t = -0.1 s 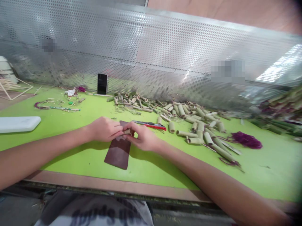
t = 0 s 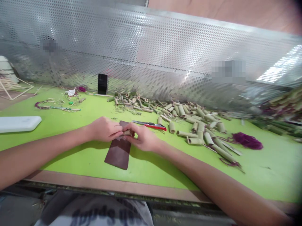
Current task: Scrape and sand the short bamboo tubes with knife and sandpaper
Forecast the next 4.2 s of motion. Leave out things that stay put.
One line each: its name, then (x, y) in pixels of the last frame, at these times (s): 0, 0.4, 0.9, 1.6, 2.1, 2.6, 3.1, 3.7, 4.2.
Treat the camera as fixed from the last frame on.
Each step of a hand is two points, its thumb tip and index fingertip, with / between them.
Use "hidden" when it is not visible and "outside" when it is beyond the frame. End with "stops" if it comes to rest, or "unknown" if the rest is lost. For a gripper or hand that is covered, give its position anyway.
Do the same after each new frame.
short pale bamboo tube: (126, 132) (127, 130) (130, 123) (126, 130) (127, 131) (126, 128) (125, 130) stops
left hand: (122, 133)/(117, 133) (122, 128)/(115, 131) (81, 101)/(73, 105) (125, 137)/(121, 126) (124, 132)/(128, 126) (124, 128)/(121, 127) (125, 127)/(119, 133) (123, 127)/(117, 133) (123, 125)/(117, 132)
right hand: (125, 137)/(124, 133) (125, 133)/(125, 131) (131, 125)/(132, 122) (127, 134)/(125, 128) (126, 135)/(124, 134) (126, 133)/(122, 129) stops

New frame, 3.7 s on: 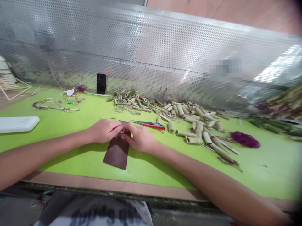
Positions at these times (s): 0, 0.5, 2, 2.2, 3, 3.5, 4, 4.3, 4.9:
short pale bamboo tube: (123, 131) (123, 130) (125, 126) (128, 124) (158, 102) (135, 113) (137, 120) (137, 124) (133, 126)
left hand: (122, 127)/(117, 133) (122, 125)/(116, 132) (122, 126)/(116, 130) (123, 124)/(116, 128) (86, 93)/(84, 98) (70, 104)/(67, 105) (79, 102)/(75, 101) (85, 103)/(83, 103) (81, 96)/(74, 96)
right hand: (123, 134)/(123, 132) (123, 133)/(122, 130) (125, 129)/(124, 126) (127, 127)/(126, 124) (159, 99)/(160, 104) (140, 111)/(141, 113) (137, 114)/(138, 119) (135, 117)/(137, 122) (133, 119)/(135, 123)

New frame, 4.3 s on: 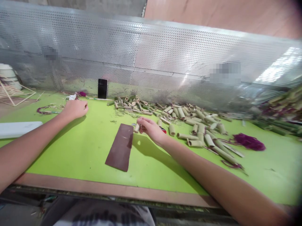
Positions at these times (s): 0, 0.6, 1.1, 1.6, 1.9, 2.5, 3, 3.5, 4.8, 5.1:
short pale bamboo tube: (137, 127) (134, 130) (137, 128) (142, 113) (147, 102) hidden hidden hidden hidden hidden
green bamboo tube: hidden hidden hidden hidden hidden hidden (154, 95) (145, 88) (127, 128) (128, 128)
thin small bamboo piece: (82, 105) (82, 105) (90, 95) (107, 100) (131, 103) hidden hidden hidden hidden hidden
left hand: (87, 107)/(84, 108) (82, 101)/(75, 101) (92, 96)/(86, 97) (104, 99)/(104, 101) (127, 104)/(127, 104) (124, 103)/(127, 101) (113, 105)/(116, 103) (116, 106)/(115, 106) (123, 115)/(118, 131) (124, 119)/(117, 132)
right hand: (136, 120)/(138, 125) (133, 123)/(135, 127) (136, 120)/(137, 125) (141, 109)/(142, 113) (144, 100)/(146, 101) (144, 105)/(148, 105) (153, 92)/(157, 94) (147, 82)/(148, 84) (129, 132)/(127, 126) (128, 134)/(127, 129)

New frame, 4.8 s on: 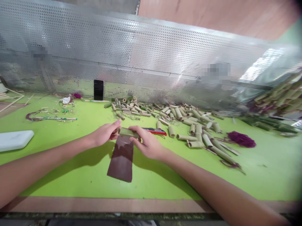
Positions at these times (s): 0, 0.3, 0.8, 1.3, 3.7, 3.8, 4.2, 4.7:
green bamboo tube: (127, 132) (128, 133) (127, 134) (129, 131) (142, 108) (136, 108) (131, 103) (129, 100)
left hand: (122, 120)/(118, 137) (124, 124)/(117, 137) (125, 126)/(118, 138) (126, 126)/(117, 135) unknown
right hand: (130, 137)/(127, 131) (128, 138)/(126, 133) (124, 140)/(127, 139) (127, 136)/(133, 138) (141, 104)/(142, 105) (135, 104)/(138, 106) (128, 106)/(132, 104) (125, 103)/(132, 102)

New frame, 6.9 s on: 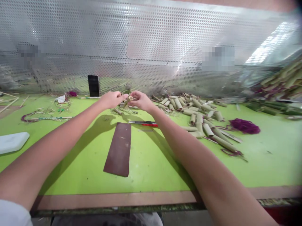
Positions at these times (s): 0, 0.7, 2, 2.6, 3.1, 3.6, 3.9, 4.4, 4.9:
green bamboo tube: (129, 100) (127, 99) (127, 101) (126, 106) (132, 103) (134, 105) (134, 105) (137, 101) (123, 118)
left hand: (128, 95)/(119, 102) (123, 96)/(123, 101) (66, 96)/(55, 98) (122, 100)/(115, 106) (130, 98)/(128, 106) (131, 100)/(127, 107) (131, 103)/(127, 107) (77, 97)/(71, 103) (75, 101)/(76, 97)
right hand: (128, 104)/(130, 98) (123, 101)/(127, 99) (129, 99)/(131, 96) (125, 109)/(125, 105) (132, 107)/(130, 101) (131, 108)/(131, 103) (130, 107)/(131, 104) (142, 101)/(145, 98) (124, 118)/(123, 115)

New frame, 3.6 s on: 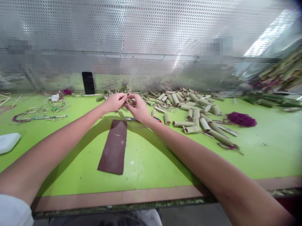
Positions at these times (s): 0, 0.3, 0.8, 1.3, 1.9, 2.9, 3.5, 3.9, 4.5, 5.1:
green bamboo tube: (129, 101) (130, 102) (133, 98) (119, 115) (116, 137) (113, 138) (108, 153) (115, 132) (106, 154) (110, 143)
brown sandpaper sheet: (114, 147) (114, 147) (114, 147) (114, 147) (112, 146) (107, 147) stops
left hand: (126, 97)/(123, 103) (126, 99)/(123, 104) (71, 95)/(65, 102) (68, 99)/(70, 95) (109, 155)/(116, 121) (102, 157)/(114, 123) stops
right hand: (127, 104)/(126, 99) (126, 104)/(127, 101) (138, 97)/(141, 94) (119, 115)/(118, 112) (116, 144)/(111, 138) (111, 143)/(111, 136) (111, 159)/(105, 148) (113, 137)/(112, 132) (108, 158)/(101, 150) (112, 156)/(108, 143)

